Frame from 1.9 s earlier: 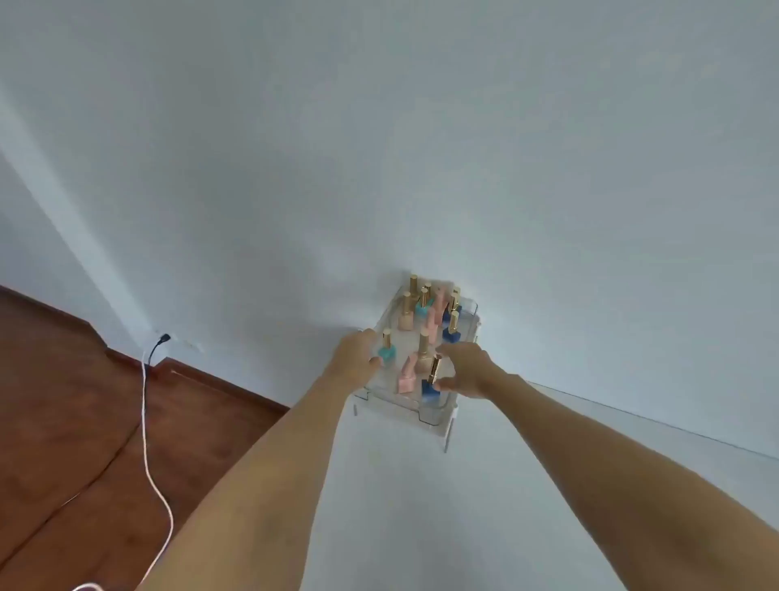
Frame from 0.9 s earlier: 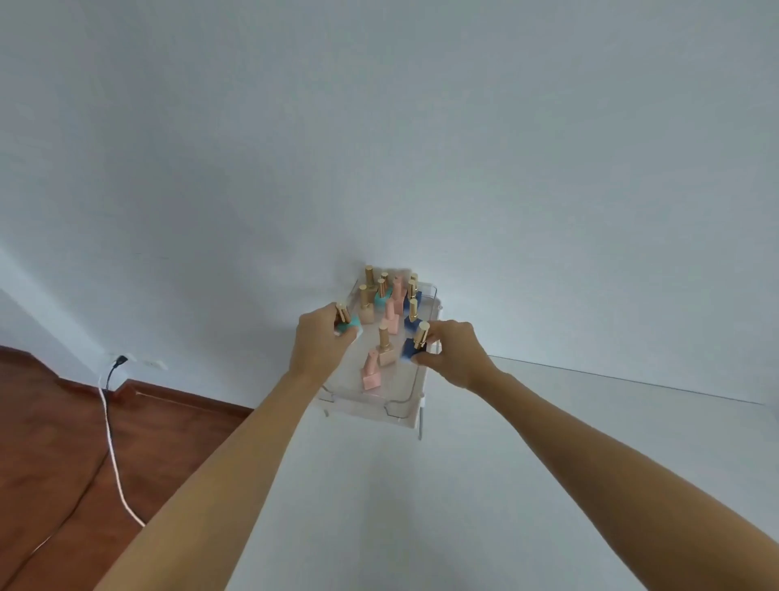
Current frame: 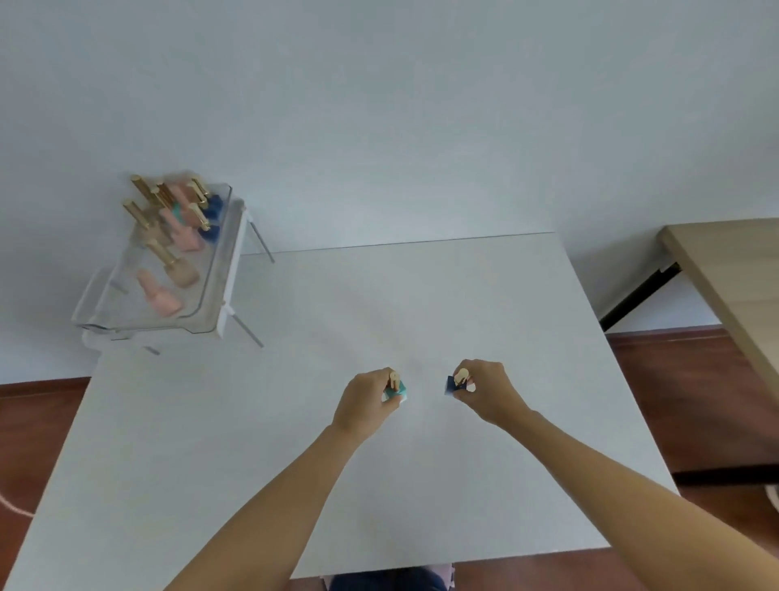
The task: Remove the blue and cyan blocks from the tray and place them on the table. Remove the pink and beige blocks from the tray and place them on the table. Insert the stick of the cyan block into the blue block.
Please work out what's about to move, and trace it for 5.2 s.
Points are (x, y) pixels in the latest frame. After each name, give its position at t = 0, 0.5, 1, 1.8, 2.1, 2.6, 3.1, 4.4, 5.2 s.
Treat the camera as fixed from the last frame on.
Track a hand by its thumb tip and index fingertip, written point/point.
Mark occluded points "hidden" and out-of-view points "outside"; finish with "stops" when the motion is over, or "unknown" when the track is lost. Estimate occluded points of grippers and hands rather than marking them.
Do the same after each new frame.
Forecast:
cyan nail polish bottle with gold cap: (394, 389) (397, 403) stops
dark blue nail polish bottle with gold cap: (456, 383) (456, 397) stops
pink nail polish bottle: (161, 296) (161, 296) (161, 296) (156, 294) (165, 291) (140, 285) (230, 348) (399, 457) (400, 457)
beige nail polish bottle: (177, 266) (177, 266) (177, 266) (177, 266) (171, 259) (176, 254) (321, 288) (468, 447) (464, 448)
left hand: (401, 395)/(395, 390) (394, 408)/(398, 393) (296, 372)/(291, 338) (152, 296)/(141, 298) (164, 307)/(153, 304) (140, 294)/(126, 300) (247, 358)/(238, 362) (393, 461)/(401, 456) (400, 415)/(393, 401)
right hand: (458, 393)/(456, 390) (460, 408)/(456, 402) (383, 329)/(391, 303) (183, 270)/(183, 242) (179, 276)/(175, 253) (171, 269)/(181, 263) (314, 305)/(327, 307) (475, 457)/(465, 442) (407, 398)/(397, 397)

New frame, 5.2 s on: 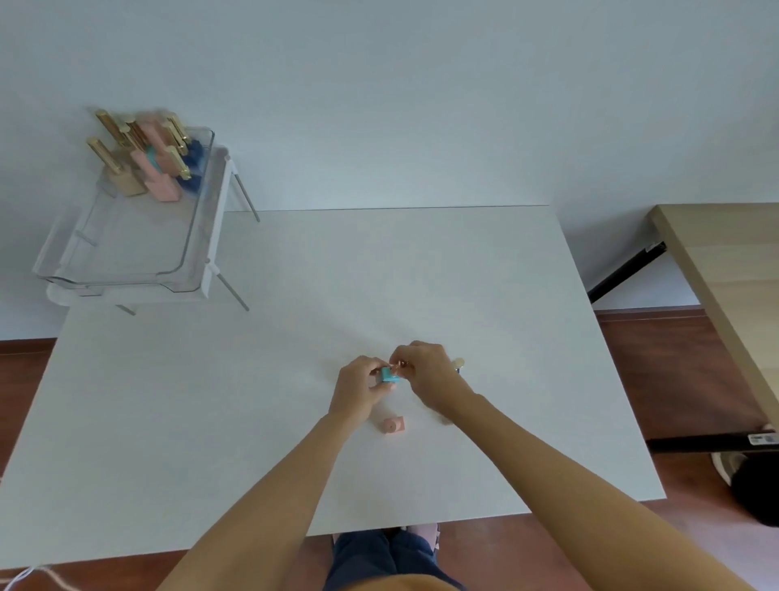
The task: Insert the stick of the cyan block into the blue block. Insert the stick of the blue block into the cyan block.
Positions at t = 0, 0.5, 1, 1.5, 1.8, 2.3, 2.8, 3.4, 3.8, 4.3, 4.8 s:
cyan nail polish bottle with gold cap: (387, 374) (396, 352) (396, 350) (398, 345) (401, 341) (413, 344) (448, 340) (493, 355) (488, 345) (492, 356) (498, 375)
dark blue nail polish bottle with gold cap: (458, 366) (458, 366) (458, 366) (458, 366) (458, 366) (458, 366) (458, 366) (450, 367) (436, 343) (427, 345) (412, 337)
left hand: (394, 384)/(386, 370) (402, 360)/(400, 344) (402, 357)/(398, 335) (405, 352)/(403, 331) (408, 349)/(406, 330) (420, 351)/(419, 334) (447, 352)/(446, 331) (451, 379)/(450, 364) (437, 356)/(431, 351) (429, 358)/(426, 349) (418, 349)/(420, 334)
right hand: (404, 367)/(393, 366) (431, 334)/(437, 354) (433, 350)/(429, 342) (426, 337)/(429, 335) (433, 327)/(443, 350) (445, 337)/(442, 337) (476, 335)/(473, 334) (508, 351)/(503, 350) (491, 346)/(491, 329) (462, 338)/(456, 333) (447, 331)/(450, 314)

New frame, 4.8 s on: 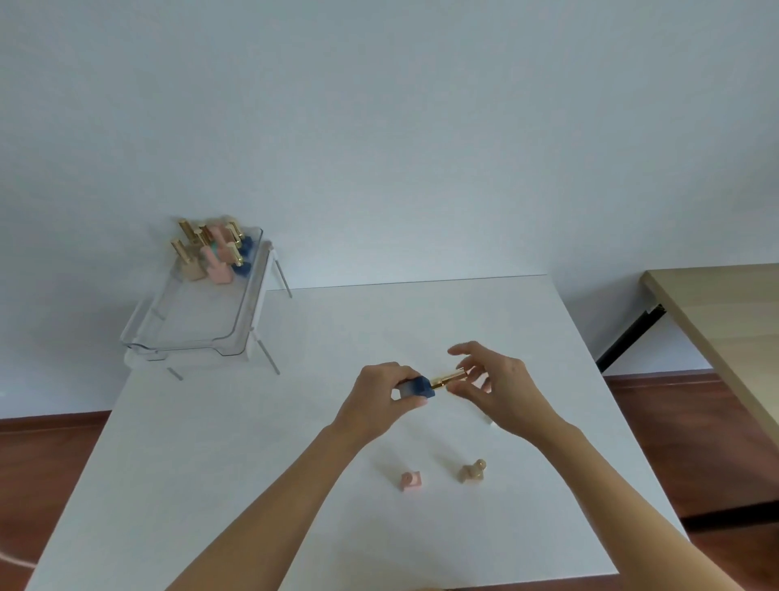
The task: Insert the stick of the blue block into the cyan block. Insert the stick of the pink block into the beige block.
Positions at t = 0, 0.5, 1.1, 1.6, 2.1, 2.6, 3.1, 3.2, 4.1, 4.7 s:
dark blue nail polish bottle with gold cap: (421, 386) (425, 381) (433, 380) (435, 385) (434, 398) (462, 422) stops
pink nail polish bottle: (410, 480) (410, 480) (410, 480) (410, 480) (410, 480) (410, 480) (409, 481) (410, 480) (429, 407) (436, 396)
left hand: (426, 398)/(428, 384) (432, 392)/(434, 378) (439, 393)/(441, 378) (442, 396)/(444, 384) (437, 412)/(438, 397) (392, 500)/(404, 468) (413, 490)/(414, 479) (412, 489)/(413, 482) (431, 413)/(427, 409) (440, 400)/(427, 404)
right hand: (450, 379)/(452, 365) (456, 348)/(473, 391) (468, 353)/(482, 394) (466, 377)/(467, 375) (465, 387)/(464, 389) (475, 414)/(477, 417) (468, 421)/(471, 423) (466, 420)/(470, 422) (459, 394)/(452, 394) (451, 367)/(465, 385)

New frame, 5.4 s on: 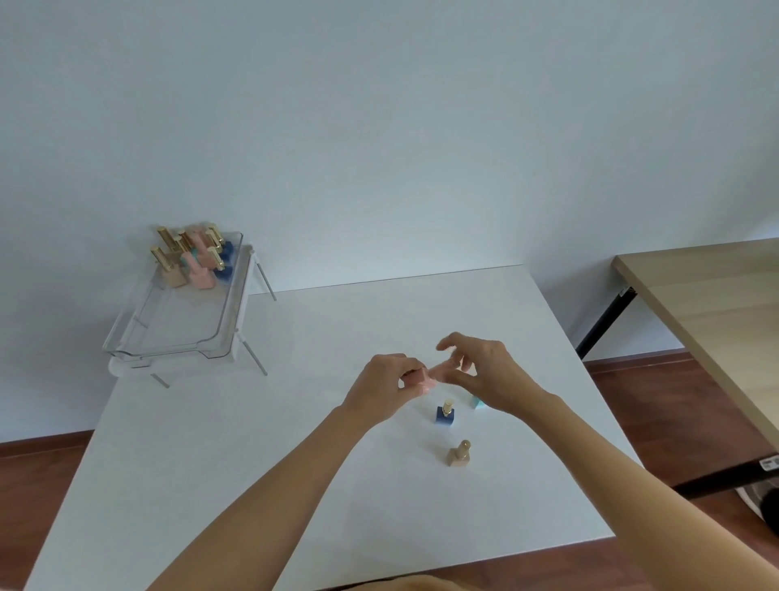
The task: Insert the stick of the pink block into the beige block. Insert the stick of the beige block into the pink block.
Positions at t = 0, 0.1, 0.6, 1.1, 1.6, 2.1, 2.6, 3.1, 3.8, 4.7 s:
pink nail polish bottle: (422, 379) (424, 381) (430, 384) (438, 384) (451, 380) (477, 400) (495, 434) stops
beige nail polish bottle: (459, 455) (459, 455) (459, 455) (459, 455) (459, 455) (459, 455) (458, 455) (451, 437) (423, 381) (434, 373)
left hand: (429, 384)/(418, 387) (430, 386)/(420, 388) (436, 389)/(431, 387) (446, 389)/(440, 386) (458, 381)/(447, 385) (449, 418)/(450, 400) (461, 475)/(458, 457) (453, 448)/(447, 444) (426, 386)/(420, 383) (432, 383)/(425, 379)
right hand: (438, 370)/(445, 362) (448, 369)/(449, 367) (451, 385)/(447, 374) (456, 380)/(460, 382) (480, 371)/(476, 377) (500, 388)/(497, 393) (527, 432)/(511, 433) (485, 426)/(486, 398) (431, 352)/(478, 377) (444, 369)/(449, 358)

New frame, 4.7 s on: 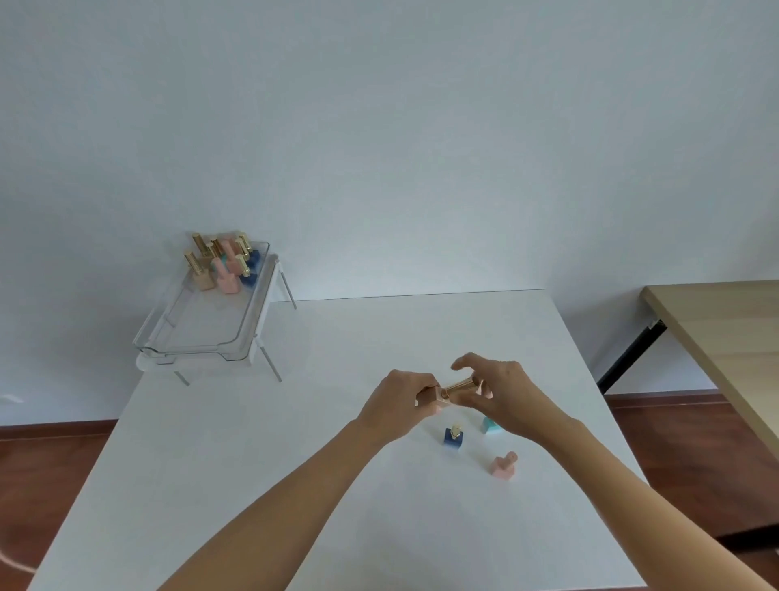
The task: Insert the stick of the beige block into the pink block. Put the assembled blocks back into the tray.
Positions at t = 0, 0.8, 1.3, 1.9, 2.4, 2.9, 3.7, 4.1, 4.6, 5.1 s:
cyan nail polish bottle with gold cap: (491, 425) (491, 425) (491, 425) (491, 425) (487, 415) (353, 338) (205, 302) (212, 300) (186, 298) (201, 297)
beige nail polish bottle: (443, 394) (442, 392) (458, 394) (559, 421) (560, 404) (435, 342) (213, 276) (200, 269) (158, 276) (154, 279)
left hand: (441, 404)/(434, 399) (440, 403)/(434, 399) (458, 405)/(449, 400) (501, 412)/(506, 396) (492, 403)/(491, 398) (350, 336)/(350, 328) (198, 295)/(196, 288) (207, 296)/(209, 281) (186, 290)/(192, 280) (170, 286)/(166, 281)
right hand: (453, 391)/(459, 380) (459, 382)/(464, 384) (478, 382)/(483, 385) (583, 417)/(584, 419) (581, 397)/(584, 400) (458, 329)/(460, 332) (247, 261)/(249, 265) (228, 255)/(233, 258) (174, 264)/(184, 268) (195, 286)/(197, 273)

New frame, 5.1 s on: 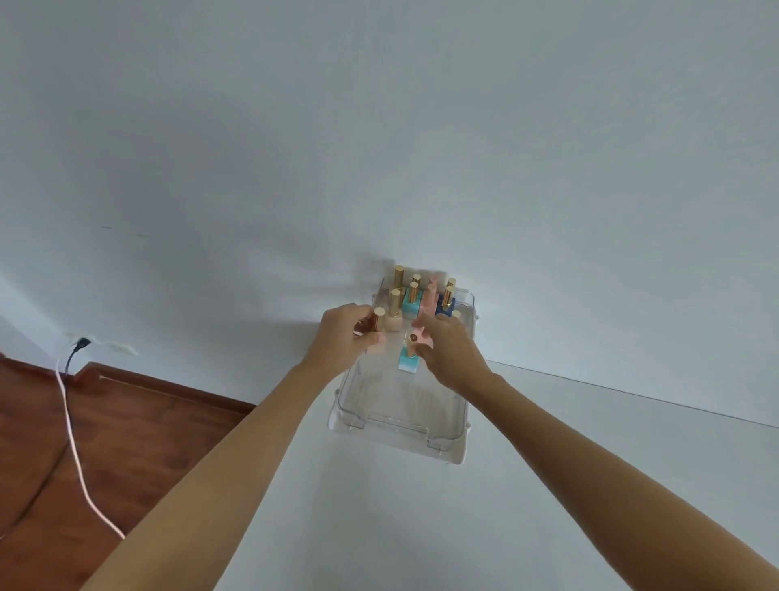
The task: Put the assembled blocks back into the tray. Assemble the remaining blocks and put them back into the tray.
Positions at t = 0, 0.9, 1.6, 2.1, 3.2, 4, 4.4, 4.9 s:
cyan nail polish bottle with gold cap: (409, 357) (399, 335) (405, 314) (406, 311) (419, 321) (419, 321) (419, 321) hidden
dark blue nail polish bottle with gold cap: outside outside outside outside outside outside (656, 578) (465, 379)
pink nail polish bottle: outside outside outside outside outside outside outside (581, 431)
beige nail polish bottle: (377, 331) (390, 305) (386, 313) (389, 310) (404, 318) (404, 318) (404, 318) hidden
left hand: (382, 338)/(377, 329) (389, 311)/(391, 298) (384, 311)/(396, 288) (393, 307)/(398, 281) (622, 468)/(631, 436) outside (676, 583)/(673, 570) (473, 375)/(472, 365)
right hand: (412, 345)/(412, 327) (397, 314)/(404, 315) (405, 297)/(413, 299) (408, 290)/(412, 292) outside outside outside (599, 427)/(603, 418)

